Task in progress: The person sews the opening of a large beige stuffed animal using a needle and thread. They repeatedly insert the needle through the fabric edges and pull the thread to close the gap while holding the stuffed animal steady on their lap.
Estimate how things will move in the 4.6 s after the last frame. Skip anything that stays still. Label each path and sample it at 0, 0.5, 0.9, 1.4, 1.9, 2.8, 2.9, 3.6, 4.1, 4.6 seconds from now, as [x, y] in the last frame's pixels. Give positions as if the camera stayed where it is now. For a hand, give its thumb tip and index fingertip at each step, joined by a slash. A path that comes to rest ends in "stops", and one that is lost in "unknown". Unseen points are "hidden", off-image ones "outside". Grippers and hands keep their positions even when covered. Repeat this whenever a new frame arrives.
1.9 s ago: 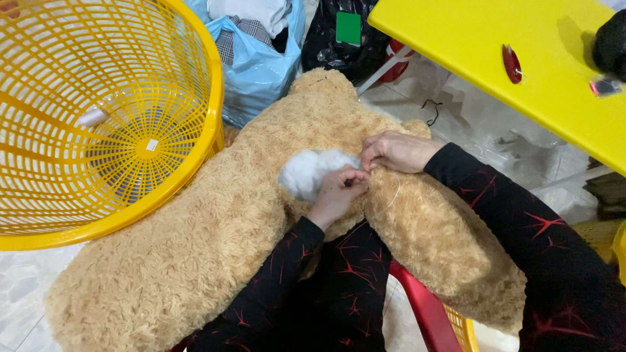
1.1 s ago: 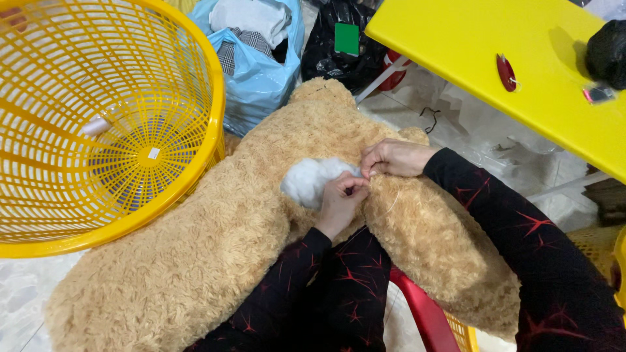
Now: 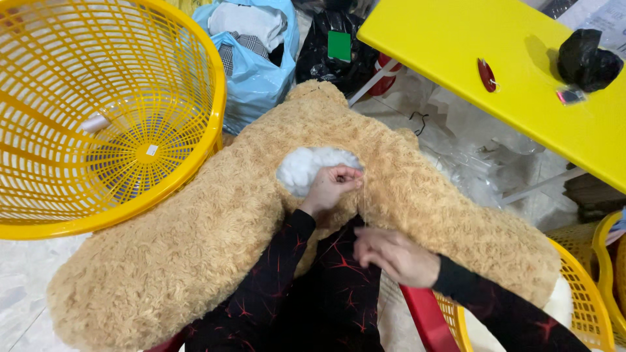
needle with white thread: [358, 223] [383, 267] [360, 261] [349, 238] [344, 249] [346, 241] [342, 240] [341, 250] [373, 274] [366, 174]
left hand: [360, 183]/[362, 176] [352, 192]/[354, 172] [349, 241]/[348, 236] [348, 285]/[353, 279] [359, 199]/[356, 200] [310, 247]/[317, 243] [314, 253]/[319, 251] [327, 282]/[328, 289] [330, 213]/[329, 208] [345, 182]/[347, 177]
right hand: [364, 256]/[364, 255] [416, 341]/[417, 344] [392, 258]/[387, 259] [356, 220]/[355, 218] [343, 271]/[341, 271] [357, 253]/[356, 250] [351, 247]/[349, 245] [348, 237]/[343, 237] [385, 254]/[385, 250] [371, 167]/[366, 166]

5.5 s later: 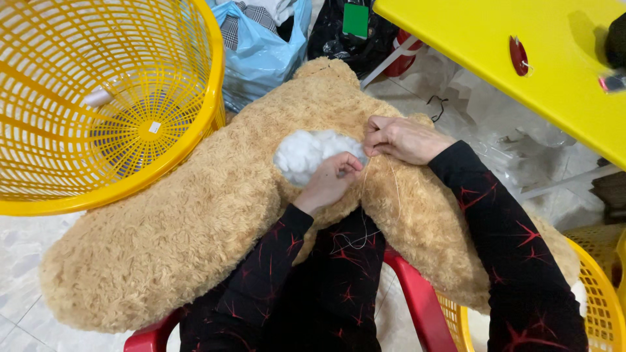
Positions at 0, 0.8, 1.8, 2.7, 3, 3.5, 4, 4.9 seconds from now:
needle with white thread: [376, 159] [374, 158] [367, 162] [366, 163] [367, 164] [363, 198] [358, 201] [402, 220]
left hand: [357, 177]/[361, 172] [361, 175]/[362, 173] [359, 173]/[362, 167] [361, 174]/[365, 169] [360, 173]/[363, 168] [361, 171]/[364, 165] [360, 171]/[362, 165] [359, 184]/[373, 178]
right hand: [371, 155]/[372, 153] [377, 155]/[370, 154] [365, 161]/[363, 157] [367, 157]/[363, 153] [370, 163]/[365, 162] [370, 211]/[376, 207] [358, 204]/[360, 206] [444, 212]/[443, 219]

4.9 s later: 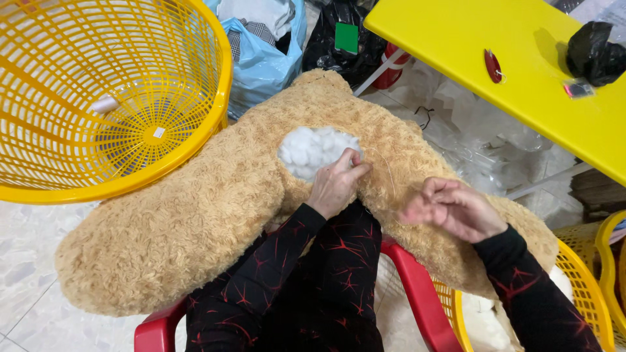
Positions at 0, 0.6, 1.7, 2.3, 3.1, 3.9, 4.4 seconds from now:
needle with white thread: [396, 205] [543, 239] [394, 264] [358, 280] [361, 285] [367, 280] [372, 284]
left hand: [355, 174]/[368, 168] [358, 176]/[365, 178] [392, 272]/[397, 265] [340, 277]/[349, 278] [360, 181]/[353, 179] [357, 242]/[357, 246] [352, 277]/[347, 276]
right hand: [434, 196]/[433, 202] [542, 238]/[544, 234] [384, 271]/[382, 270] [423, 329]/[424, 335] [403, 280]/[401, 288] [398, 273]/[393, 277] [399, 265]/[394, 268]

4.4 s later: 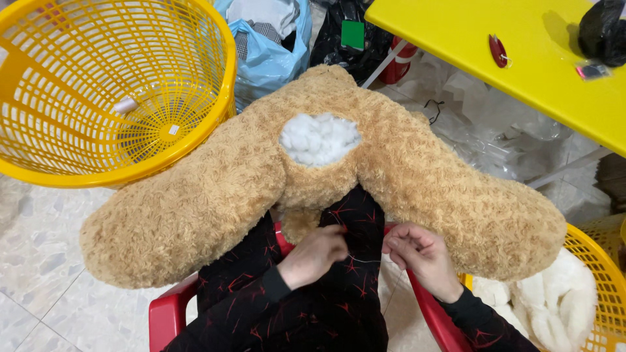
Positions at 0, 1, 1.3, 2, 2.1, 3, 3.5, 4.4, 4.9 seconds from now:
large beige stuffed animal: [299, 154] [288, 142] [289, 141] [286, 140] [287, 140] [290, 143] [291, 146] stops
needle with white thread: [367, 259] [363, 129] [358, 127] [358, 133] [358, 133] [354, 132] [351, 145] [351, 239] [350, 213]
left hand: [347, 253]/[343, 253] [351, 147]/[345, 148] [350, 150]/[347, 153] [346, 141]/[346, 139] [347, 139]/[347, 137] [349, 140]/[351, 142] [349, 142]/[352, 143] [339, 186]/[346, 181] [330, 246]/[344, 248]
right hand: [392, 240]/[388, 243] [368, 126]/[364, 124] [366, 129]/[360, 124] [364, 129]/[357, 131] [363, 130]/[358, 133] [365, 136]/[360, 129] [368, 154]/[357, 150] [350, 330]/[352, 328] [368, 204]/[356, 207]

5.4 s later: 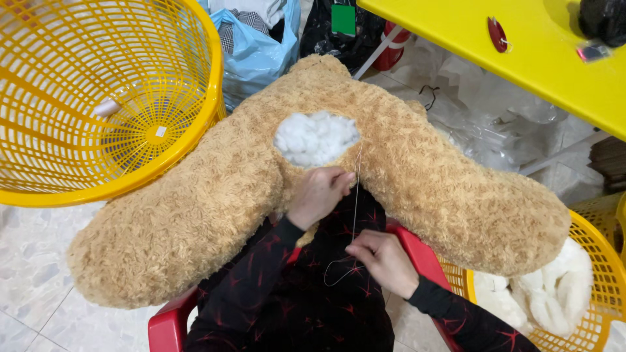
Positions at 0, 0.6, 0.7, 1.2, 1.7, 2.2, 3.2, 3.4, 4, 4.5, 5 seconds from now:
needle with white thread: [353, 230] [335, 245] [332, 246] [333, 254] [334, 256] [339, 253] [360, 137] stops
left hand: [353, 174]/[348, 184] [336, 182]/[336, 184] [333, 187]/[331, 189] [326, 195]/[320, 205] [323, 209]/[323, 213] [331, 219]/[331, 223] [348, 151]/[342, 151] [347, 148]/[343, 147] [346, 143]/[346, 141] stops
right hand: [350, 248]/[355, 250] [341, 272]/[347, 273] [341, 272]/[347, 274] [342, 275]/[349, 274] [346, 276]/[353, 274] [361, 284]/[370, 269] [364, 130]/[361, 127] [360, 127]/[360, 125] [360, 130]/[361, 131] [366, 124]/[363, 126] [360, 131]/[357, 132]

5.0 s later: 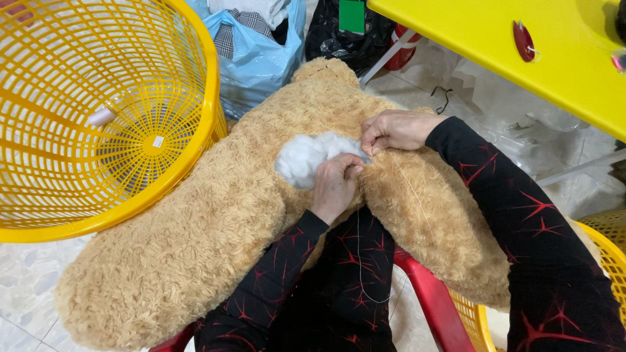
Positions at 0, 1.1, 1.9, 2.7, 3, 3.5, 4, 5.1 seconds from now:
large beige stuffed animal: [292, 172] [292, 173] [296, 177] [304, 188] [304, 188] [301, 178] stops
needle with white thread: [372, 158] [366, 165] [355, 249] [364, 279] [376, 269] [377, 290] [374, 294] [392, 214]
left hand: [358, 166]/[359, 163] [359, 165]/[361, 163] [356, 187]/[364, 170] outside [351, 241]/[355, 229] [367, 202]/[367, 201] [372, 201]/[373, 203] [340, 198]/[342, 198]
right hand: [372, 156]/[369, 156] [376, 171]/[367, 162] [336, 321]/[338, 321] [363, 260]/[363, 262] [382, 313]/[383, 313] outside outside [424, 198]/[420, 193]

